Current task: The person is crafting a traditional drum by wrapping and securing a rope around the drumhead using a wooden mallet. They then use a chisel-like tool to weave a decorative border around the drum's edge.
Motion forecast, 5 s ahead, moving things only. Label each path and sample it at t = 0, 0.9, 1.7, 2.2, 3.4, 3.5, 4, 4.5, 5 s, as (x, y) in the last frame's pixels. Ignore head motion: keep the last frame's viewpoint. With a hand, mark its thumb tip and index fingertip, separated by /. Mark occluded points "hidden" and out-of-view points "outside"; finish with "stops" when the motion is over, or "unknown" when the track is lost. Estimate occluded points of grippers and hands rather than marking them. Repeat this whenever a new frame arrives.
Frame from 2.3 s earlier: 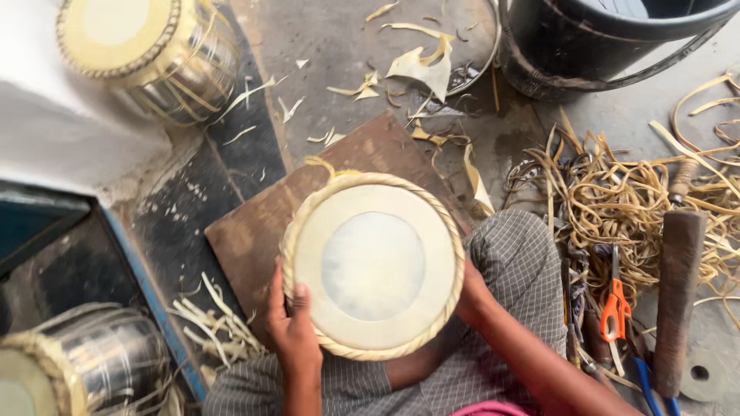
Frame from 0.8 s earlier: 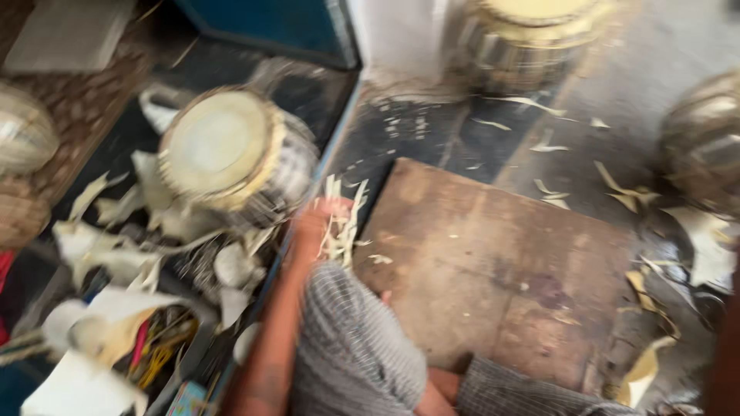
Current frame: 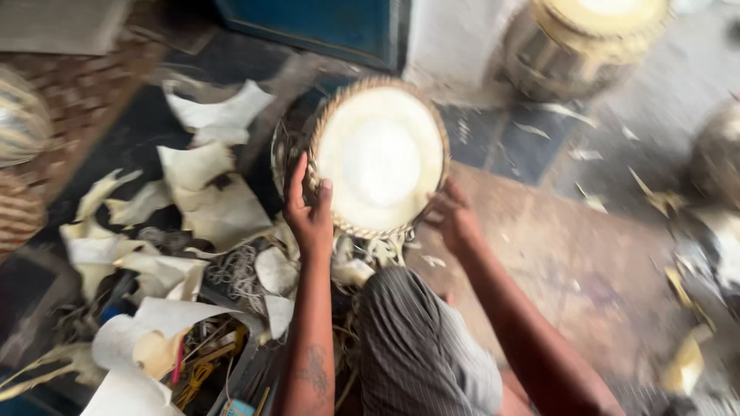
metal drum with brown braided rim: (372, 159) (620, 286) (611, 273) (606, 267) (644, 278) (642, 276) (635, 267) (635, 285) (635, 285)
left hand: (326, 178)/(301, 154) (553, 317)/(553, 277) (606, 321)/(620, 264) (614, 320)/(619, 258) (620, 386)/(607, 291) (602, 368)/(606, 288) (601, 350)/(592, 281) (615, 301)/(571, 231) (594, 305)/(565, 242)
right hand: (429, 192)/(433, 168) (670, 330)/(681, 296) (674, 319)/(674, 287) (674, 311)/(671, 280) (690, 336)/(703, 317) (729, 391)/(739, 375) outside outside outside

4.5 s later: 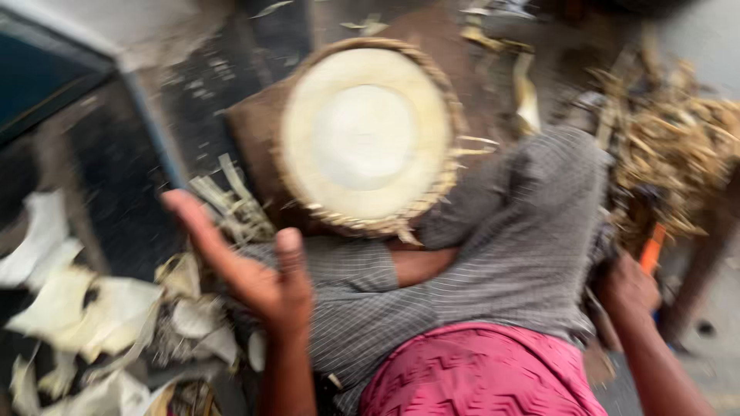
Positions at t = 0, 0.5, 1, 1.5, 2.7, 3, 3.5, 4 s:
metal drum with brown braided rim: (368, 136) (368, 136) (368, 136) (368, 136) (312, 160) (320, 165) (310, 160) (297, 148)
wooden-handled awl: hidden (617, 283) (707, 240) (618, 168) (436, 148) (413, 148) (282, 182) (299, 192)
left hand: (296, 240)/(197, 220) (382, 170)/(315, 136) (330, 212)/(284, 170) (300, 226)/(271, 192) (375, 235)/(366, 225) (381, 227)/(365, 241) (369, 231)/(354, 233) (324, 216)/(326, 203)
right hand: (607, 267)/(611, 265) (599, 277)/(629, 276) (688, 256)/(717, 243) (666, 158)/(698, 114) (479, 100)/(459, 103) (452, 99)/(434, 106) (283, 175)/(298, 182) (313, 180)/(322, 194)

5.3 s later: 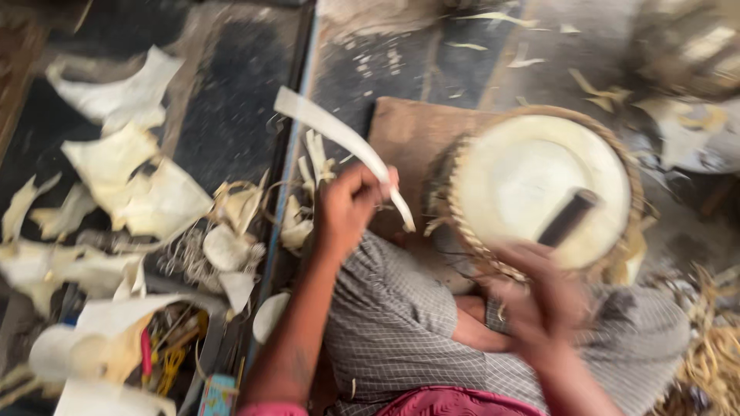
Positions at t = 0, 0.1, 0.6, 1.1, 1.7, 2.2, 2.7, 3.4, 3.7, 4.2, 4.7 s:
metal drum with brown braided rim: (541, 194) (541, 194) (541, 194) (541, 194) (541, 194) (541, 194) (541, 194) (541, 194) (531, 188) (528, 192) (529, 214)
wooden-handled awl: (564, 222) (564, 222) (564, 222) (564, 222) (564, 222) (564, 222) (564, 222) (553, 237) (538, 217) (686, 212) hidden
pale rawhide strip: (353, 144) (374, 197) (433, 300) (411, 321) (433, 292) (428, 297) (428, 300) (391, 310) (392, 308) (497, 257) (490, 247)
left hand: (391, 182)/(389, 180) (419, 230)/(417, 223) (435, 337)/(433, 338) (474, 314)/(472, 312) (477, 279)/(474, 276) (474, 277)/(477, 272) (482, 279)/(482, 274) (477, 277)/(474, 267) (492, 283)/(518, 277) (484, 277)/(511, 278) (488, 302)/(478, 289)
right hand: (493, 279)/(509, 250) (435, 289)/(447, 251) (516, 351)/(515, 344) (538, 326)/(527, 310) (509, 271)/(517, 266) (506, 271)/(514, 265) (503, 271)/(510, 265) (554, 207)/(542, 189) (545, 205)/(521, 186) (645, 225)/(697, 199) (487, 352)/(483, 320)

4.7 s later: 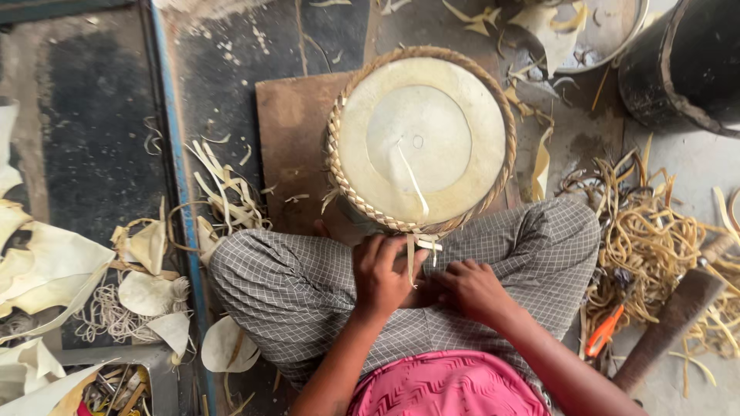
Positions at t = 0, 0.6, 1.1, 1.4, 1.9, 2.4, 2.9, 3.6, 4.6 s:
metal drum with brown braided rim: (419, 141) (419, 141) (419, 141) (419, 141) (419, 141) (419, 141) (419, 161) (400, 123) (389, 105)
wooden-handled awl: hidden hidden hidden hidden hidden hidden hidden (610, 169) (441, 143)
pale rawhide strip: (416, 196) (411, 248) (395, 257) (426, 238) (427, 227) (414, 190) (409, 159) stops
left hand: (422, 252)/(408, 242) (405, 258)/(406, 259) (392, 277)/(396, 277) (401, 280)/(401, 284) (401, 252)/(402, 256) (389, 241)/(393, 238) (408, 210)/(402, 204) (401, 191)/(396, 176) (394, 189)/(391, 169)
right hand: (442, 298)/(431, 269) (425, 238)/(439, 232) (404, 247)/(409, 212) (418, 231)/(427, 229) (420, 235)/(420, 228) (424, 204)/(418, 196) (462, 221)/(461, 203) (631, 124)/(616, 128) (406, 112)/(416, 97)

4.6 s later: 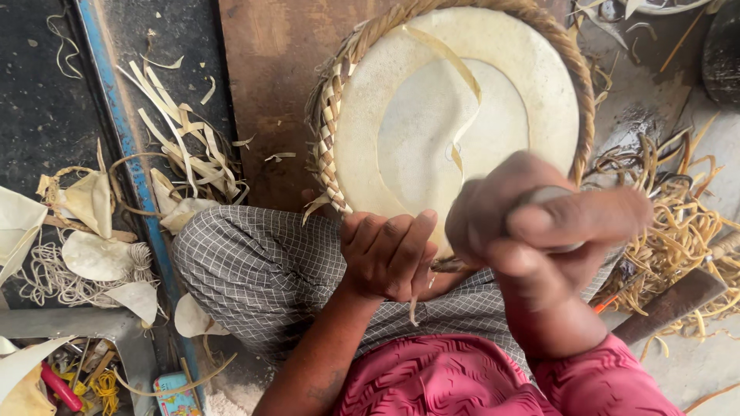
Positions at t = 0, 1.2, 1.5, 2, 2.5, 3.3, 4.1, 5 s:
metal drum with brown braided rim: (453, 133) (488, 180) stops
wooden-handled awl: (526, 225) (464, 168) (462, 153) (491, 157) (491, 157) (480, 156) (479, 150) (534, 134)
pale rawhide strip: (458, 150) (421, 213) (419, 206) (430, 216) (445, 219) (439, 213) (443, 218) (481, 177)
left hand: (430, 243)/(431, 210) (435, 261)/(431, 256) (410, 248)/(419, 240) (416, 259)/(411, 263) (434, 267)/(416, 268) (425, 247)/(408, 250) (442, 249)/(421, 246) (436, 269)/(440, 258)
right hand: (509, 231)/(534, 202) (495, 116)/(494, 132) (491, 79)/(490, 93) (456, 288)/(447, 285) (451, 283)/(464, 282) (458, 148)/(497, 92) (459, 145)/(499, 83) (540, 95)/(589, 8)

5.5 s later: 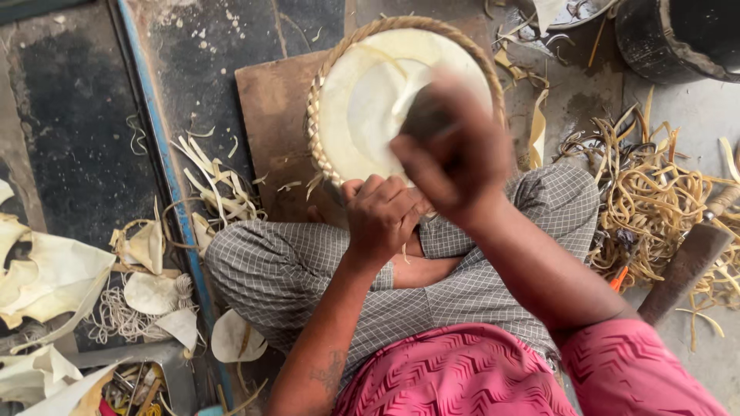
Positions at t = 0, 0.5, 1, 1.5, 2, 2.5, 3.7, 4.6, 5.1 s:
metal drum with brown braided rim: (405, 113) (397, 115) (399, 117) (398, 116) (382, 117) (385, 119) (396, 133) stops
wooden-handled awl: (430, 125) (531, 100) (513, 151) (466, 163) (532, 211) (528, 208) (453, 305) stops
pale rawhide strip: (400, 92) (400, 92) (400, 92) (400, 92) (400, 92) (400, 92) (428, 239) (422, 233) (455, 217)
left hand: (431, 202)/(419, 200) (427, 186)/(419, 187) (420, 226)/(398, 211) (424, 228)/(403, 216) (429, 222)/(411, 215) (434, 224)/(412, 218) (438, 178)/(443, 168) (438, 251)/(431, 251) (459, 258)/(449, 257)
right hand: (390, 137)/(422, 83) (500, 89)/(541, 14) (559, 124)/(551, 105) (490, 161)/(499, 128) (536, 228)/(530, 198) (533, 231)/(500, 205) (465, 291)/(456, 262) (448, 273)/(444, 264) (457, 257)/(465, 226)

